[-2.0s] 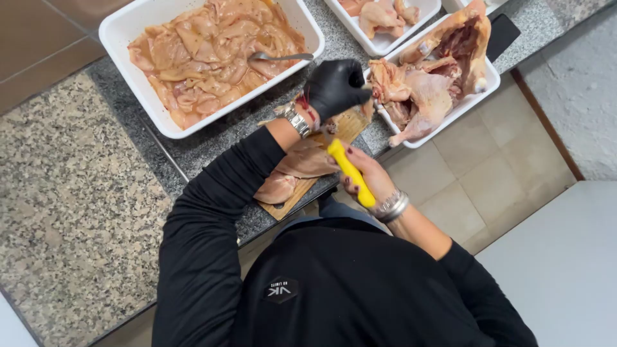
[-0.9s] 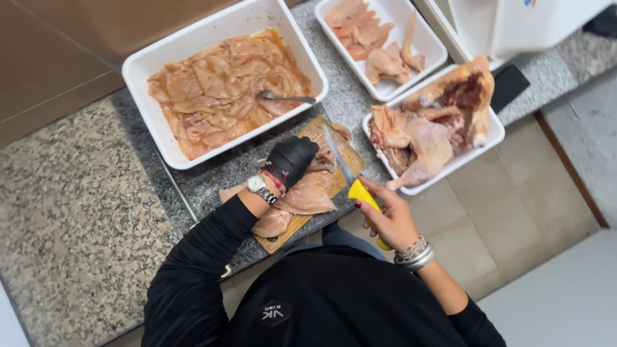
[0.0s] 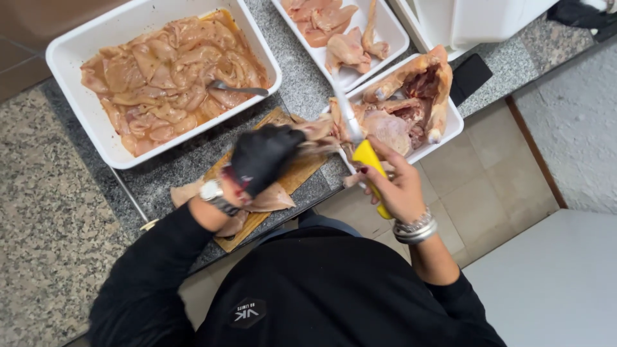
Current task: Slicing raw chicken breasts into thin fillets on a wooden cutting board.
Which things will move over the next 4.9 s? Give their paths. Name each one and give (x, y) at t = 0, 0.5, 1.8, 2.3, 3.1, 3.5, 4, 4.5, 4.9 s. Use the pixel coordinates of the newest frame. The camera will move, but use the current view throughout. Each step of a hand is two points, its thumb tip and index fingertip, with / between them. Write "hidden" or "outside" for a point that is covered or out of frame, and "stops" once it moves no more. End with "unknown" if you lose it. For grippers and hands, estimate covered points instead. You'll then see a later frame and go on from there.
yellow-handled knife: (361, 145) (440, 170) (323, 184) (312, 184) (314, 180) (286, 189) (275, 191) (320, 169) (342, 167)
chicken breastbone piece: (313, 135) hidden (409, 105) stops
broad raw chicken breast: (271, 199) (271, 199) (292, 215) (269, 222) (258, 197) (249, 209) stops
long raw chicken breast: (207, 207) (207, 207) (207, 207) (207, 207) (207, 207) (207, 207) (181, 258) (184, 251) (303, 169)
left hand: (298, 144)/(300, 140) (428, 125)/(423, 124) (286, 205)/(258, 190) (265, 210)/(228, 194) (263, 181)/(248, 155) (220, 214)/(223, 215) (212, 227)/(213, 226) (233, 223)/(209, 192) (319, 144)/(296, 139)
right hand: (369, 165)/(373, 136) (436, 193)/(454, 166) (326, 205)/(333, 186) (314, 204)/(319, 175) (305, 202)/(318, 180) (284, 211)/(299, 196) (275, 212)/(286, 197) (319, 190)/(322, 184) (340, 188)/(343, 185)

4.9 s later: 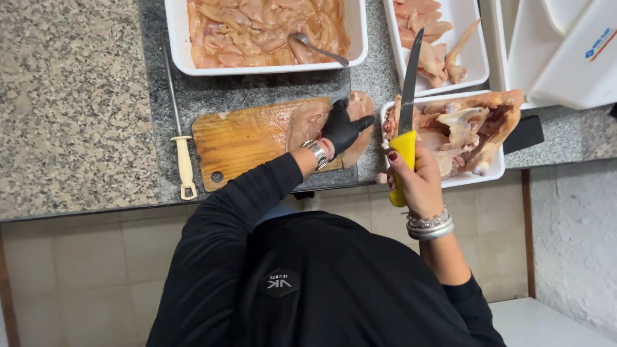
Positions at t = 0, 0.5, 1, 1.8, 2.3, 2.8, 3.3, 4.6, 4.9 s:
yellow-handled knife: (405, 134) (355, 137) (360, 138) (352, 155) (340, 154) (345, 150) (349, 159) (300, 169) (306, 201)
broad raw chicken breast: (307, 123) (316, 129) (311, 142) (314, 135) (313, 133) (309, 138) (303, 137) (304, 133) (299, 137)
left hand: (371, 116)/(350, 103) (316, 144)/(299, 114) (312, 142)/(317, 124) (306, 147)/(307, 131) (313, 151)/(309, 148) (286, 168)/(273, 165) (298, 122)/(293, 117) (304, 134)/(300, 124) (293, 125)/(292, 112)
right hand: (394, 151)/(395, 151) (354, 155)/(354, 157) (357, 156)/(358, 157) (350, 171)/(367, 167) (336, 167)/(354, 165) (340, 166)/(360, 163) (354, 171)/(352, 168) (304, 176)/(308, 169) (314, 206)/(316, 203)

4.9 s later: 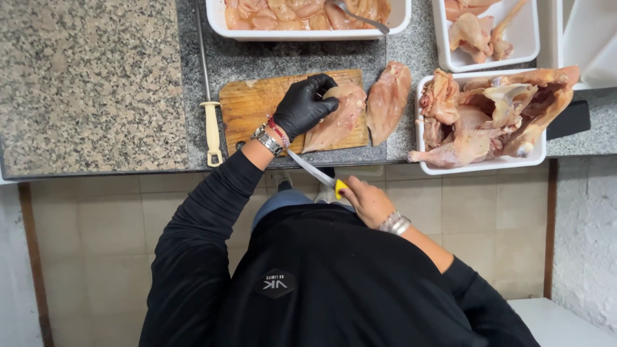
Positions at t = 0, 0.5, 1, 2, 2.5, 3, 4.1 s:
yellow-handled knife: (336, 184) (371, 150) (356, 167) (350, 183) (345, 186) (357, 185) (402, 144)
small chicken tenderloin strip: (331, 97) (259, 116) (253, 109) stops
left hand: (334, 104)/(335, 91) (260, 103)/(259, 94) (316, 150)/(309, 142) (313, 156)/(307, 152) (307, 153)/(303, 148) (321, 107)/(318, 101) (359, 120)/(356, 103)
right hand: (344, 190)/(346, 187) (378, 155)/(377, 156) (357, 177)/(361, 162) (352, 193)/(354, 178) (349, 194)/(349, 181) (361, 192)/(360, 179) (406, 150)/(405, 145)

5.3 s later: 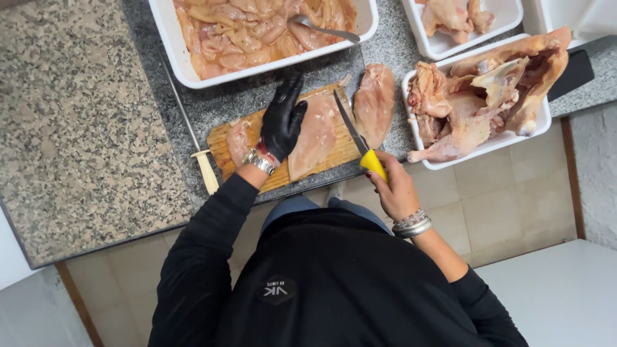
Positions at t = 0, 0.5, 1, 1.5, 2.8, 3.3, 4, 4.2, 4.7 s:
yellow-handled knife: (367, 155) (357, 138) (359, 124) (348, 111) (330, 138) (333, 162) (326, 157) (326, 160) (320, 167)
left hand: (306, 105)/(303, 79) (342, 164)/(322, 118) (341, 149)/(316, 110) (341, 145)/(319, 106) (334, 141)/(316, 104) (334, 137)/(318, 103) (333, 136)/(319, 102) (332, 136)/(320, 102) (335, 139)/(327, 105)
right hand: (370, 172)/(377, 152) (362, 151)/(362, 132) (366, 136)/(363, 117) (356, 121)/(357, 107) (337, 161)/(337, 139) (345, 181)/(344, 159) (336, 174)/(333, 154) (338, 174)/(333, 155) (333, 181)/(330, 161)

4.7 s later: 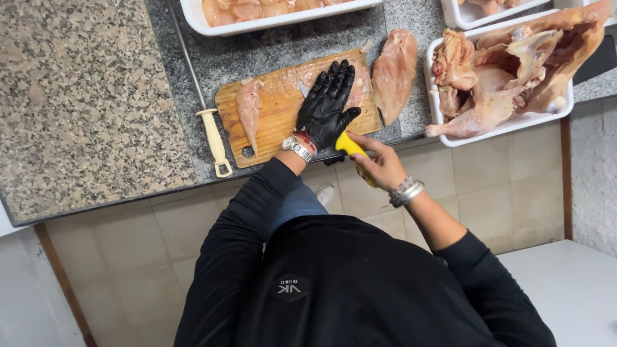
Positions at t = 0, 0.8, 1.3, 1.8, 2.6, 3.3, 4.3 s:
yellow-handled knife: (341, 140) (329, 151) (333, 166) (405, 163) (405, 129) (388, 120) (394, 123)
thin chicken fillet slice: hidden hidden hidden hidden (321, 108) (256, 129) (255, 118)
left hand: (360, 109)/(355, 72) (358, 113)/(352, 72) (360, 112)/(352, 70) (330, 70)/(339, 63) (321, 111)/(325, 93) (260, 90)/(258, 71) (370, 129)/(358, 81)
right hand: (355, 155)/(352, 133) (342, 168)/(337, 150) (349, 182)/(342, 163) (422, 185)/(413, 162) (413, 151)/(412, 130) (398, 142)/(397, 119) (397, 140)/(402, 118)

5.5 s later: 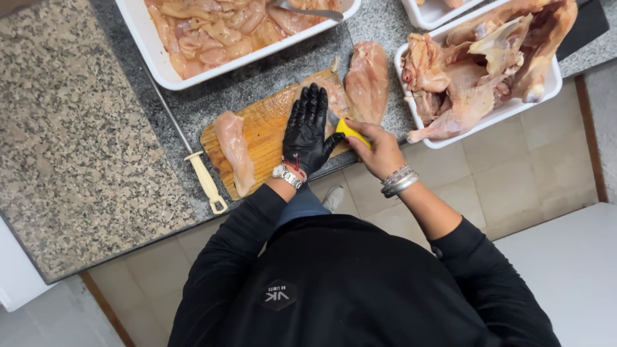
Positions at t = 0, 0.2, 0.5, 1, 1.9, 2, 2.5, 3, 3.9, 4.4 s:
yellow-handled knife: (340, 125) (351, 145) (335, 140) (330, 149) (331, 156) (335, 163) (325, 167) (316, 176) (369, 141) (361, 139)
left hand: (345, 133)/(325, 93) (343, 132)/(328, 93) (341, 128)/(324, 92) (338, 124)/(322, 89) (340, 127)/(328, 92) (340, 128)/(328, 92) (341, 126)/(328, 89) (343, 124)/(329, 87) (317, 106)/(314, 90) (278, 137)/(288, 121)
right hand: (345, 139)/(345, 119) (358, 160)/(357, 139) (341, 150)/(342, 132) (339, 163)/(339, 144) (342, 166)/(338, 149) (345, 174)/(342, 156) (335, 176)/(333, 160) (328, 185)/(325, 171) (379, 156)/(383, 138) (371, 153)/(374, 135)

